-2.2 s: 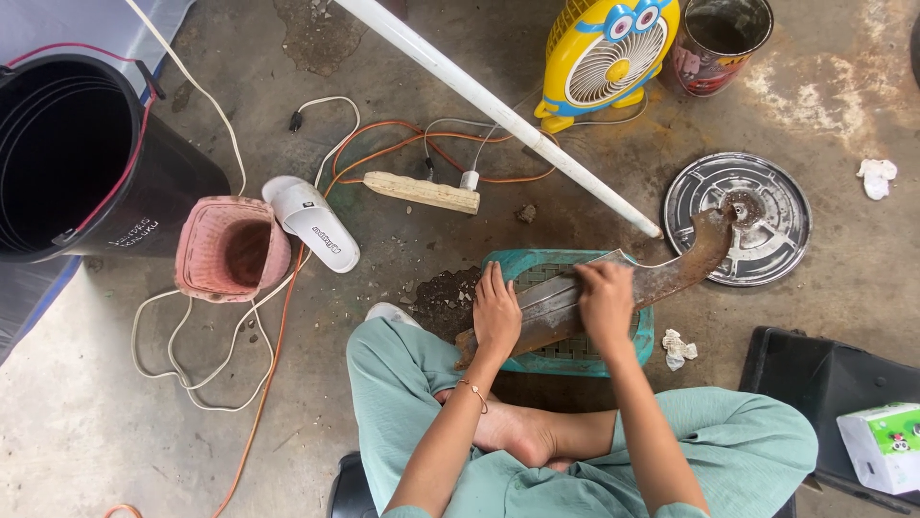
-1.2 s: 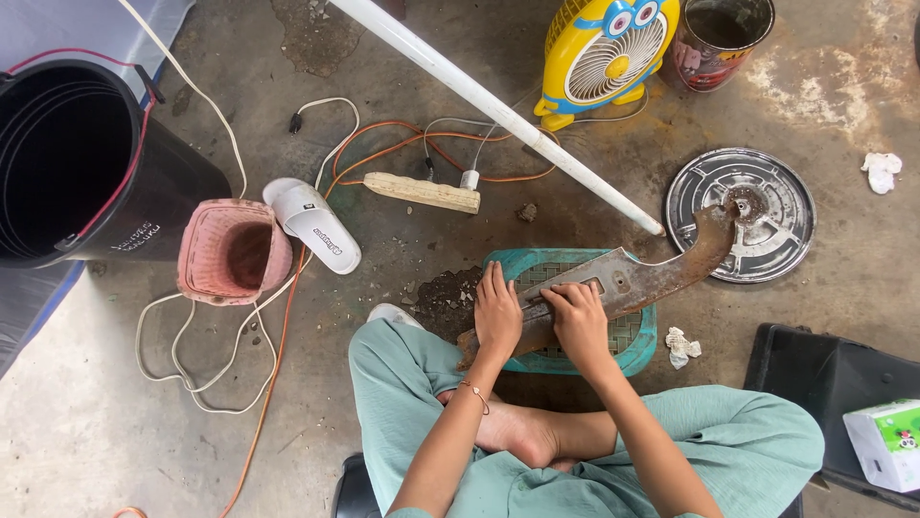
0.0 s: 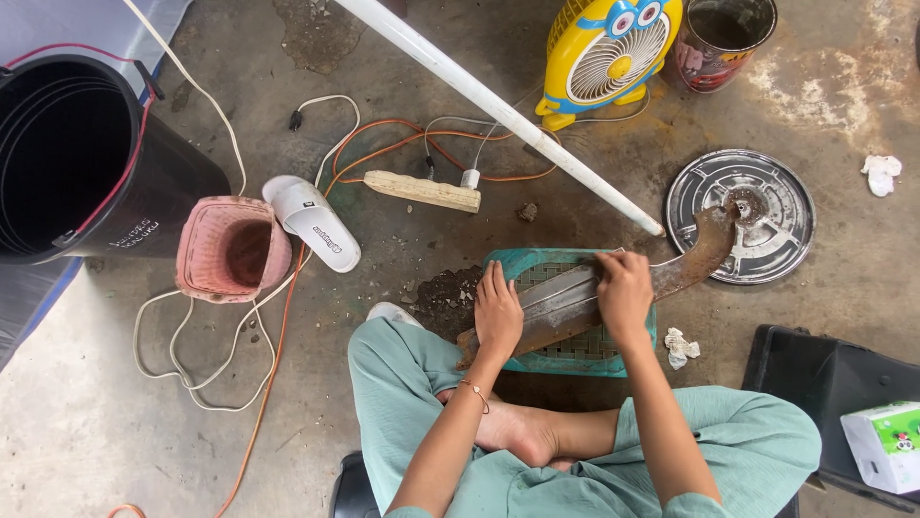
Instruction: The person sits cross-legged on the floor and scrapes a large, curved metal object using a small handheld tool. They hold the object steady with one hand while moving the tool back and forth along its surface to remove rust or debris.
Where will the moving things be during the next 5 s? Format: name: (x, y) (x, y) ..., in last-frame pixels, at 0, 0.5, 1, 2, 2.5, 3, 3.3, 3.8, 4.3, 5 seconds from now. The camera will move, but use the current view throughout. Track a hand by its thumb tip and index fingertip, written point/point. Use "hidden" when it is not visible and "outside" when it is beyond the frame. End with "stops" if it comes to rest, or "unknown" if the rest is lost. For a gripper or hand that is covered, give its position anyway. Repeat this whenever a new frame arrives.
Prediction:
small dark scraping block: (599, 269) (600, 273) (537, 307) (563, 291) (579, 282) (608, 265) (588, 275) (604, 268) (541, 305) (575, 288)
right hand: (611, 267)/(596, 257) (612, 270)/(598, 261) (544, 309)/(531, 295) (574, 287)/(557, 280) (588, 281)/(572, 270) (619, 262)/(605, 252) (598, 276)/(583, 264) (617, 268)/(602, 255) (549, 307)/(531, 296) (585, 285)/(568, 278)

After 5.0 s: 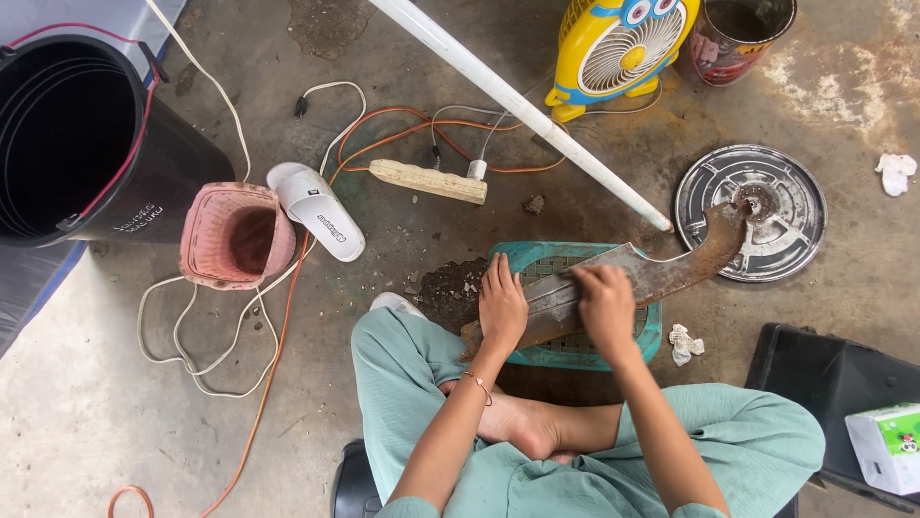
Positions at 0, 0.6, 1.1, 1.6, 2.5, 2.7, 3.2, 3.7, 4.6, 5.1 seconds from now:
small dark scraping block: (579, 283) (617, 257) (554, 291) (591, 275) (587, 276) (543, 301) (617, 257) (555, 291) (549, 293) (614, 257)
right hand: (589, 281)/(573, 273) (630, 255)/(615, 246) (566, 293)/(547, 281) (599, 275)/(585, 265) (596, 276)/(581, 264) (551, 301)/(535, 290) (630, 256)/(615, 244) (569, 290)/(549, 280) (562, 292)/(541, 283) (626, 256)/(612, 246)

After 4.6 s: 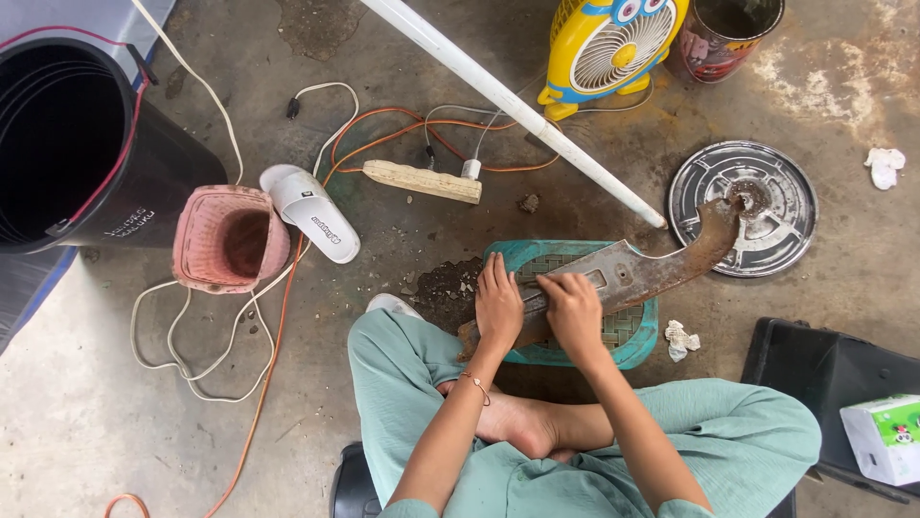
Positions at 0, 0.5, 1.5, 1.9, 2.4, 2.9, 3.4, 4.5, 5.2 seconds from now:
small dark scraping block: (545, 292) (609, 255) (595, 269) (563, 283) (591, 270) (584, 272) (584, 276) (538, 295) (591, 265)
right hand: (557, 291)/(536, 281) (621, 254)/(607, 244) (605, 268)/(592, 258) (573, 281)/(557, 270) (601, 268)/(587, 259) (595, 274)/(581, 262) (592, 275)/(578, 264) (545, 299)/(529, 285) (598, 265)/(585, 254)

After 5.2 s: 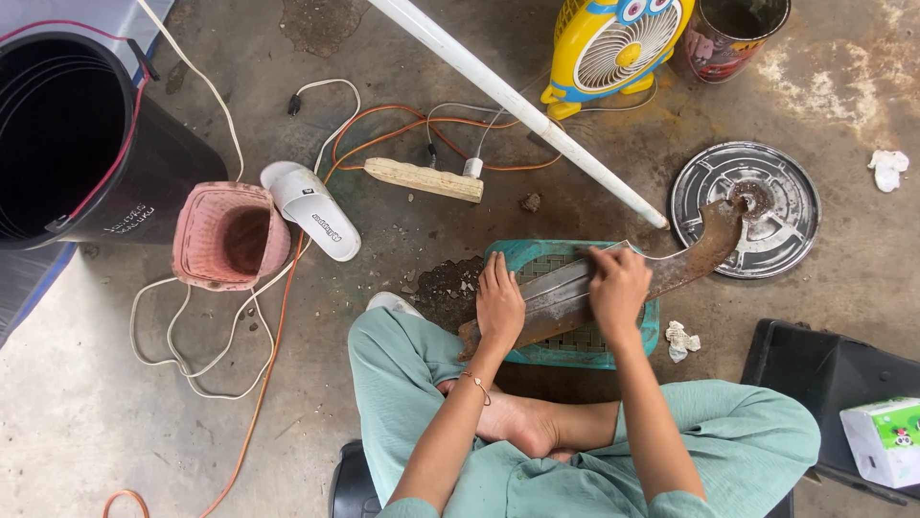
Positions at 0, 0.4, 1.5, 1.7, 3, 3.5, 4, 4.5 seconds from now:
small dark scraping block: (592, 265) (569, 278) (608, 253) (610, 253) (539, 293) (608, 254) (585, 275) (556, 294)
right hand: (600, 265)/(587, 254) (578, 279)/(562, 266) (617, 255)/(606, 242) (620, 253)/(608, 241) (546, 291)/(532, 280) (617, 253)/(607, 241) (593, 273)/(579, 263) (566, 294)/(547, 285)

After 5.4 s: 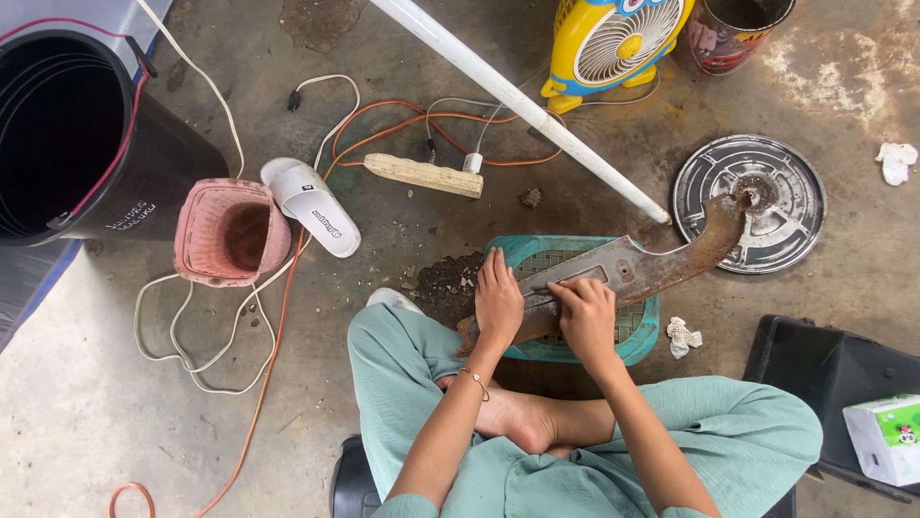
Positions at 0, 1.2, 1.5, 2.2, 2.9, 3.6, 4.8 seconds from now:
small dark scraping block: (556, 298) (614, 269) (637, 256) (612, 265) (597, 267) (546, 299) (541, 305)
right hand: (564, 297)/(546, 289) (626, 265)/(608, 260) (647, 250)/(632, 243) (623, 262)/(607, 255) (606, 262)/(591, 256) (551, 297)/(535, 288) (549, 301)/(533, 296)

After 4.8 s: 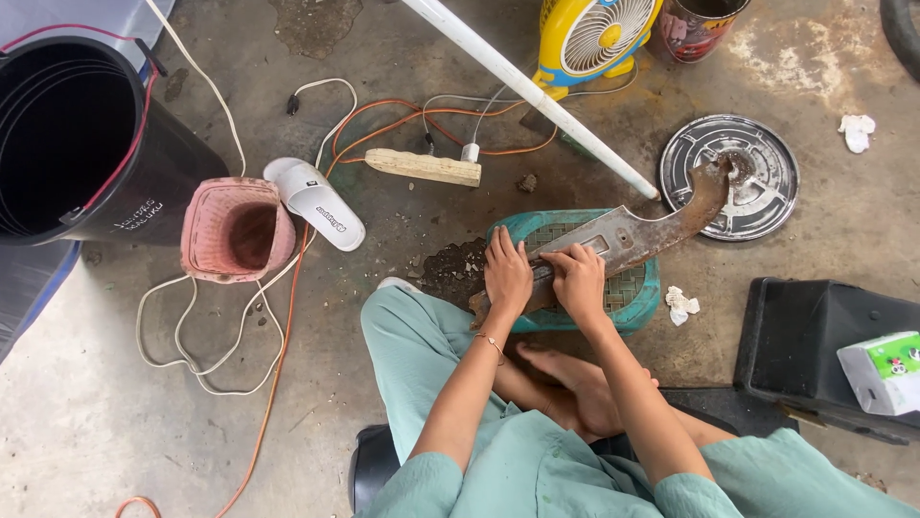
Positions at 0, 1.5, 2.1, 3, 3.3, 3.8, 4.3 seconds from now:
small dark scraping block: (549, 268) (554, 260) (631, 219) (627, 226) (629, 233) (614, 230) (626, 216)
right hand: (556, 264)/(541, 259) (560, 257)/(550, 255) (633, 221)/(628, 216) (635, 231)/(635, 224) (634, 227)/(631, 228) (624, 228)/(616, 224) (637, 211)/(624, 206)

